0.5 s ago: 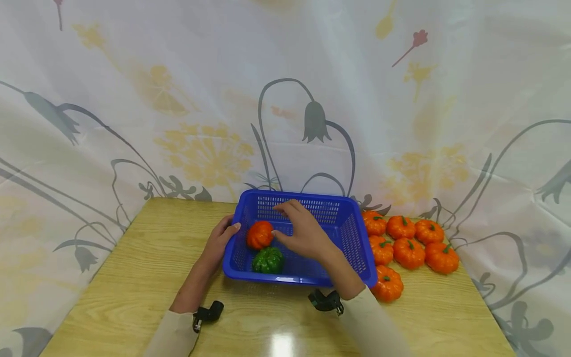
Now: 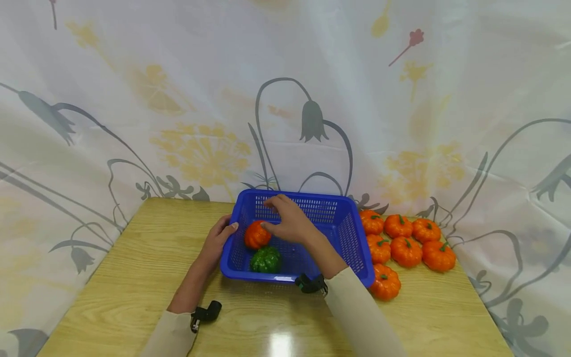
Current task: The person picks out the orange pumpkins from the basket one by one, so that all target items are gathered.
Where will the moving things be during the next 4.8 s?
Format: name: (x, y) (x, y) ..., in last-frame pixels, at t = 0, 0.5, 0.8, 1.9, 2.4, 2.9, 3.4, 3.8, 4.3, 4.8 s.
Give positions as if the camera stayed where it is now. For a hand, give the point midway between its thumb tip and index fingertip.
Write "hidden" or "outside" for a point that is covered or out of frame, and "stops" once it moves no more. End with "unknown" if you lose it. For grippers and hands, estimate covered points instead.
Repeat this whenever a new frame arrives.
small orange pumpkin: (258, 235) (258, 235) (258, 235) (259, 232) (260, 228) (263, 222) (268, 221) (277, 221) (301, 220) (322, 226)
right hand: (267, 215) (263, 224) (261, 229) (255, 225) (259, 229) (264, 221) (272, 219) (281, 218) (306, 219) (329, 225)

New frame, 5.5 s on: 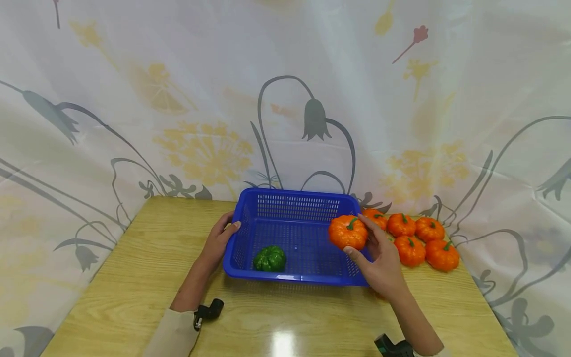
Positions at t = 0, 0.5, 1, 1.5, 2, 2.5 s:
small orange pumpkin: (348, 233) (362, 239) (377, 244) (389, 248) (404, 254) (414, 266)
right hand: (355, 231) (369, 238) (382, 242) (396, 246) (410, 252) (418, 262)

